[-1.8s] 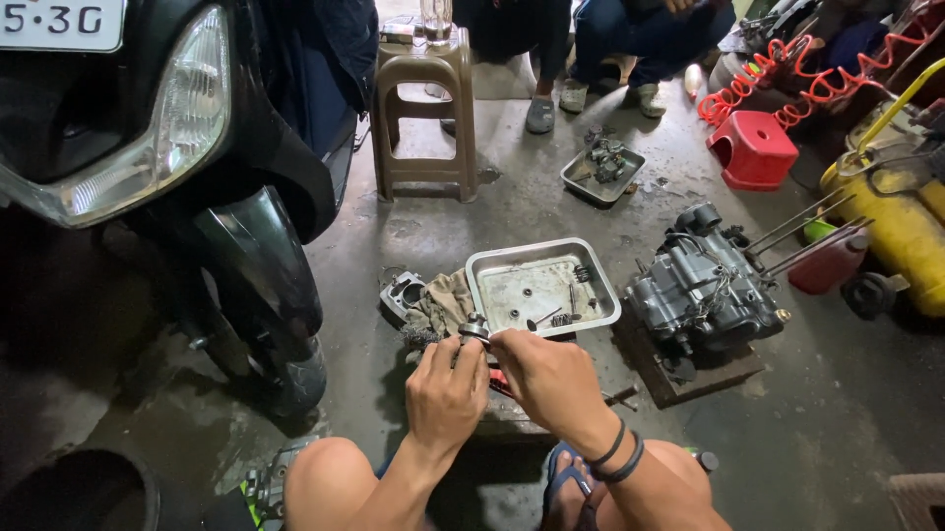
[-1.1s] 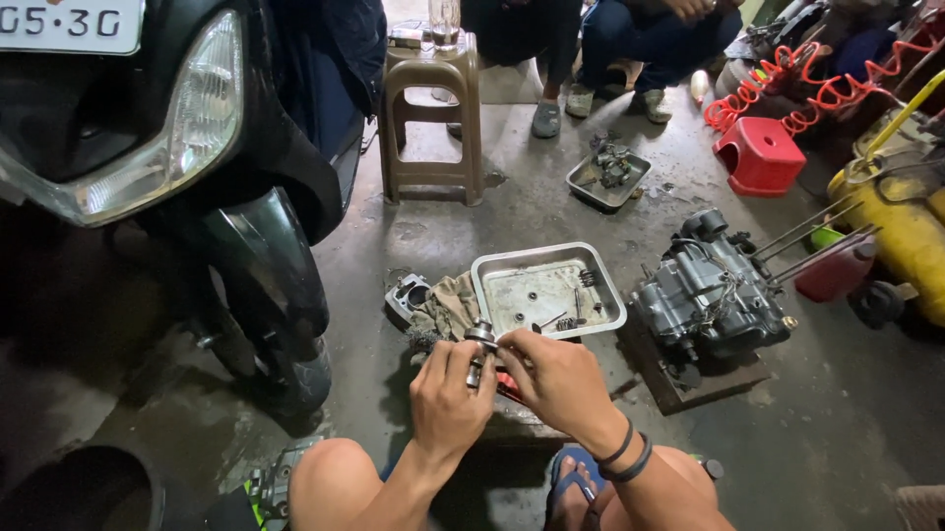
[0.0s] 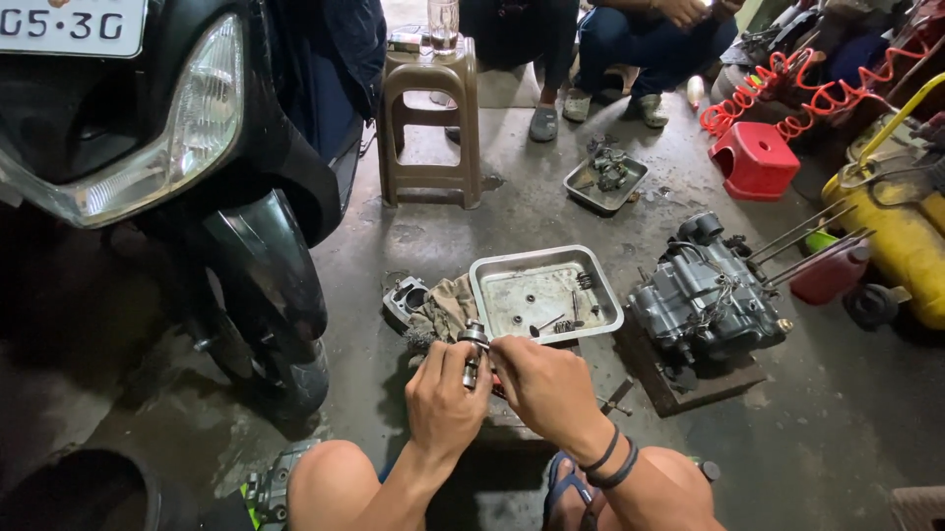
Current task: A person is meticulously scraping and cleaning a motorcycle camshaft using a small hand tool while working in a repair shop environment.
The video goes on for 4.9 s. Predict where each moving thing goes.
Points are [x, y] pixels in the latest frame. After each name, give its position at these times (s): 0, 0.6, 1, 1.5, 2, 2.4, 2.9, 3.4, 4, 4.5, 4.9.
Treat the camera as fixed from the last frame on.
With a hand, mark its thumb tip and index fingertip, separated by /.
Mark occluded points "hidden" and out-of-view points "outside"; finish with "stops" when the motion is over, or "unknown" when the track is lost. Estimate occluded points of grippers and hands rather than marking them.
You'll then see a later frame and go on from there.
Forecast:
steel motorcycle camshaft: [472, 355] [475, 357] [480, 353] [479, 346] [478, 349] [470, 358] [461, 359] [454, 359] [459, 382] [459, 378] [456, 373]
T-handle metal scraper tool: [554, 376] [556, 374] [556, 371] [561, 374] [590, 363] [577, 373] [576, 361] [575, 363] [578, 358] [569, 355] [564, 355]
left hand: [482, 357]/[472, 355] [482, 357]/[475, 354] [488, 358]/[480, 352] [486, 355]/[480, 350] [494, 357]/[473, 352] [477, 361]/[460, 354] [451, 346]/[451, 352] [438, 336]/[443, 349] [458, 351]/[446, 374] [456, 350]/[447, 369] [450, 348]/[445, 363]
right hand: [494, 357]/[497, 356] [496, 354]/[502, 354] [500, 350]/[507, 354] [502, 351]/[505, 356] [529, 347]/[530, 345] [525, 354]/[525, 341] [537, 350]/[510, 324] [526, 357]/[517, 351] [496, 375]/[493, 373] [502, 374]/[486, 379] [493, 376]/[482, 378]

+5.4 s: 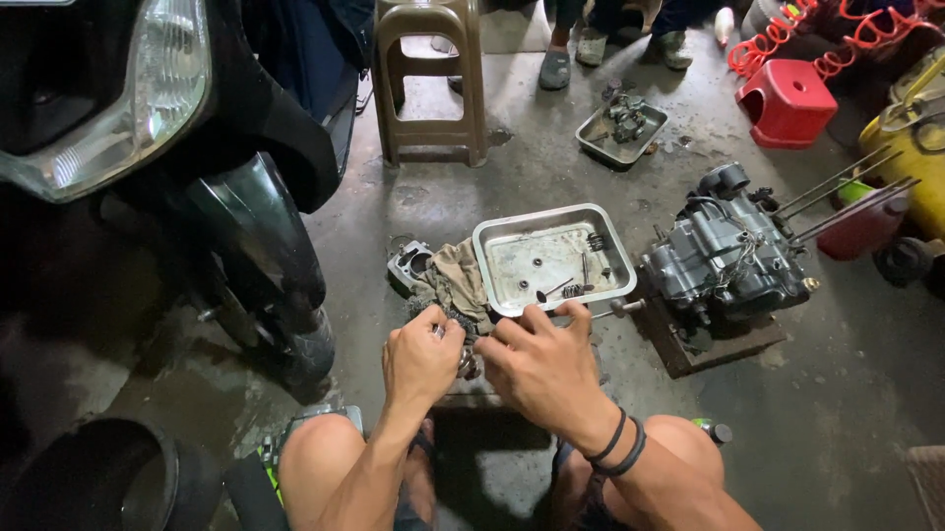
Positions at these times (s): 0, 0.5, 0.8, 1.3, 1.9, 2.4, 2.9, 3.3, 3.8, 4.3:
T-handle metal scraper tool: [569, 323] [573, 326] [575, 324] [573, 324] [551, 341] [570, 323] stops

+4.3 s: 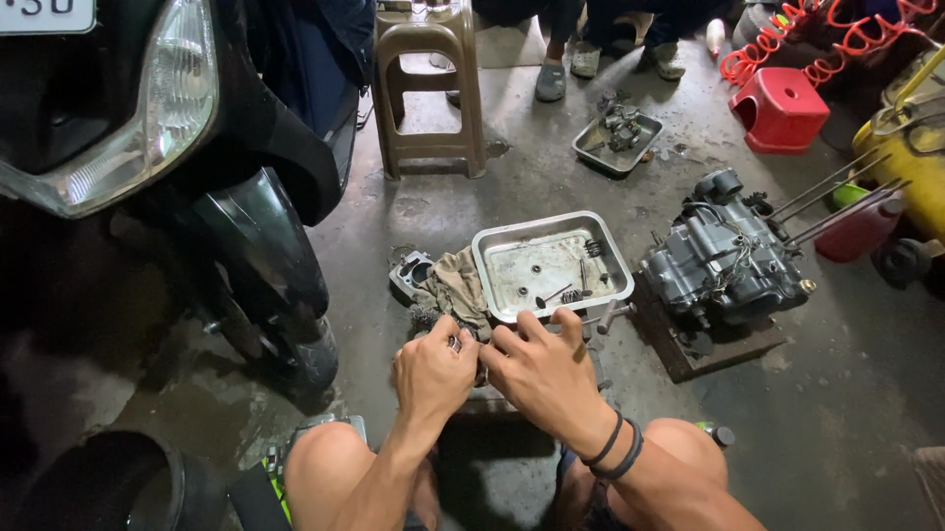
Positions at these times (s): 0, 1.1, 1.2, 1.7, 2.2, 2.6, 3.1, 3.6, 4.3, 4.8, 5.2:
steel motorcycle camshaft: [464, 353] [465, 354] [459, 348] [462, 354] [466, 345] [473, 341] [477, 330] [466, 330] [450, 347] [463, 351] [468, 348]
T-handle metal scraper tool: [565, 329] [571, 329] [560, 341] [583, 320] [558, 363] [552, 350] [550, 338] [560, 339] [559, 351] stops
left hand: [463, 334]/[453, 350] [459, 331]/[448, 348] [459, 330]/[448, 348] [450, 325]/[447, 344] [452, 323]/[443, 323] [449, 323]/[459, 345] [475, 344]/[482, 334] [452, 326]/[483, 347] [431, 329]/[476, 355] [449, 337]/[477, 349] [454, 326]/[476, 370]
right hand: [502, 348]/[502, 363] [500, 351]/[506, 367] [498, 365]/[498, 371] [512, 336]/[518, 333] [480, 365]/[475, 313] [487, 358]/[482, 319] [528, 301]/[508, 334] [519, 319]/[519, 343] [505, 339]/[513, 347] [491, 352]/[500, 351] [490, 355]/[502, 354]

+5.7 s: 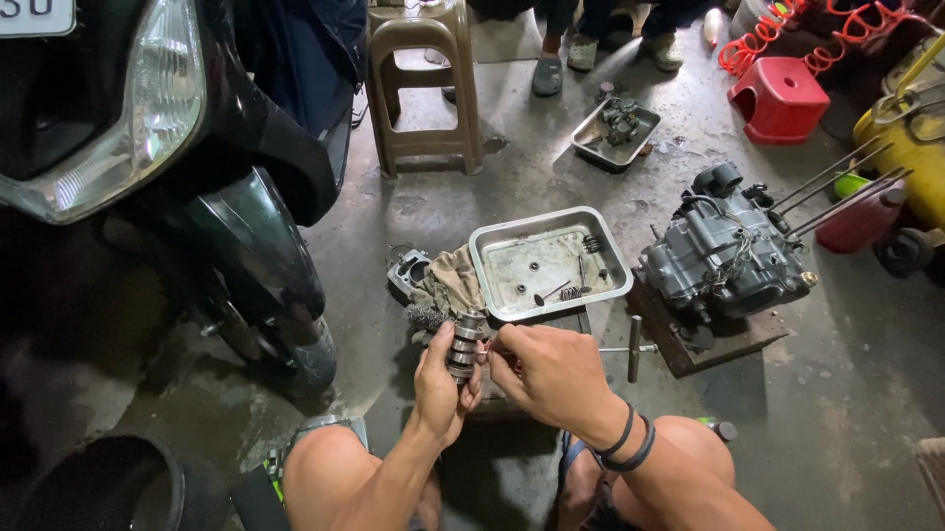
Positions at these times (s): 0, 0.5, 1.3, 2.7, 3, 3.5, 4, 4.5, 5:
left hand: [448, 324]/[485, 356] [446, 326]/[487, 357] [460, 329]/[478, 358] [452, 333]/[484, 353] [458, 336]/[475, 367] [458, 340]/[473, 366] [458, 340]/[469, 371] [436, 332]/[480, 342] [461, 337]/[477, 355]
right hand: [490, 354]/[505, 353] [489, 357]/[501, 355] [490, 349]/[506, 357] [485, 353]/[513, 364] [480, 370]/[513, 366] [481, 367]/[509, 369] [480, 368]/[512, 370] [486, 354]/[530, 363] [487, 354]/[511, 361]

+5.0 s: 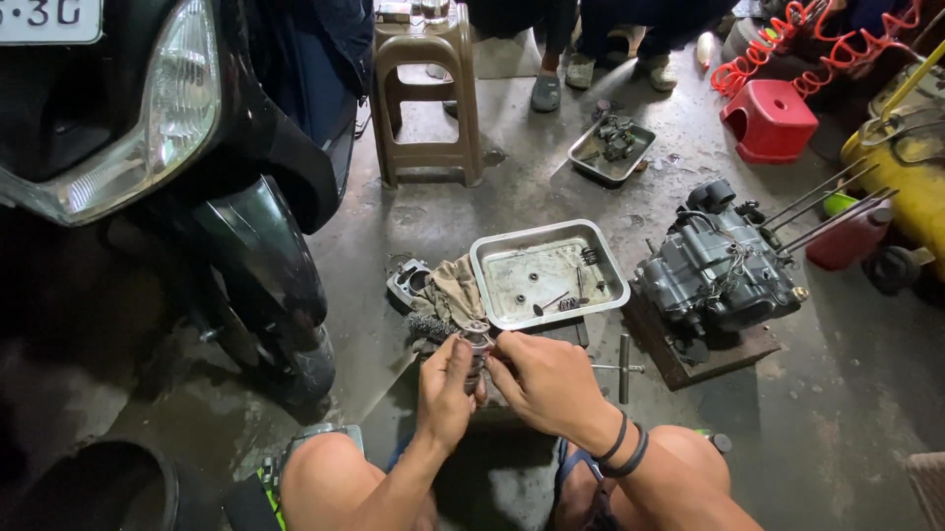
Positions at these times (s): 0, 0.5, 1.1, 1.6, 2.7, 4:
steel motorcycle camshaft: [474, 355] [471, 354] [468, 355] [435, 343] [437, 335] [458, 336]
T-handle metal scraper tool: [564, 360] [553, 369] [550, 364] [561, 345] [552, 359] [543, 366]
left hand: [464, 343]/[479, 362] [471, 345]/[475, 366] [454, 333]/[475, 347] [427, 340]/[449, 337] [449, 345]/[437, 333] [472, 345]/[458, 344]
right hand: [489, 360]/[513, 367] [481, 371]/[511, 375] [479, 361]/[487, 353] [557, 295]/[542, 307] [522, 343]/[509, 343] [506, 353]/[497, 336]

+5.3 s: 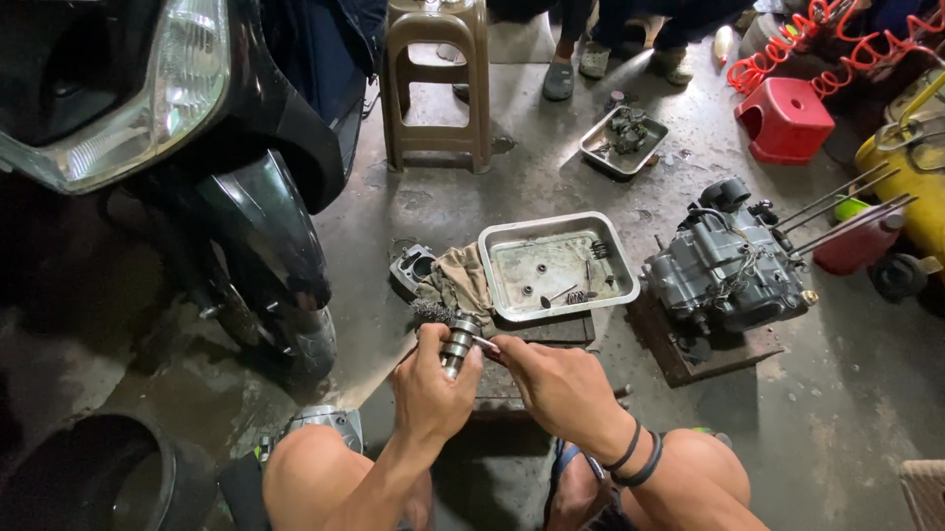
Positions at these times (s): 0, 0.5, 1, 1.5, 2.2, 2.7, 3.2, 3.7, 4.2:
steel motorcycle camshaft: [458, 345] [464, 346] [470, 353] [473, 350] [487, 355] [481, 341] [484, 341] [482, 361] [475, 342]
T-handle metal scraper tool: [543, 383] [549, 384] [549, 388] [550, 378] [571, 365] [571, 367] [563, 367] [558, 354] [544, 416]
left hand: [474, 350]/[453, 346] [478, 351]/[457, 343] [484, 355]/[465, 349] [487, 354]/[465, 343] [500, 356]/[481, 349] [482, 357]/[488, 333] [478, 356]/[481, 331] [496, 380]/[477, 344] [475, 361]/[452, 321]
right hand: [504, 360]/[500, 347] [506, 359]/[519, 359] [509, 363]/[521, 365] [509, 359]/[514, 358] [519, 356]/[539, 360] [524, 353]/[540, 357] [519, 346]/[528, 353] [513, 350]/[497, 331] [494, 372]/[497, 361]

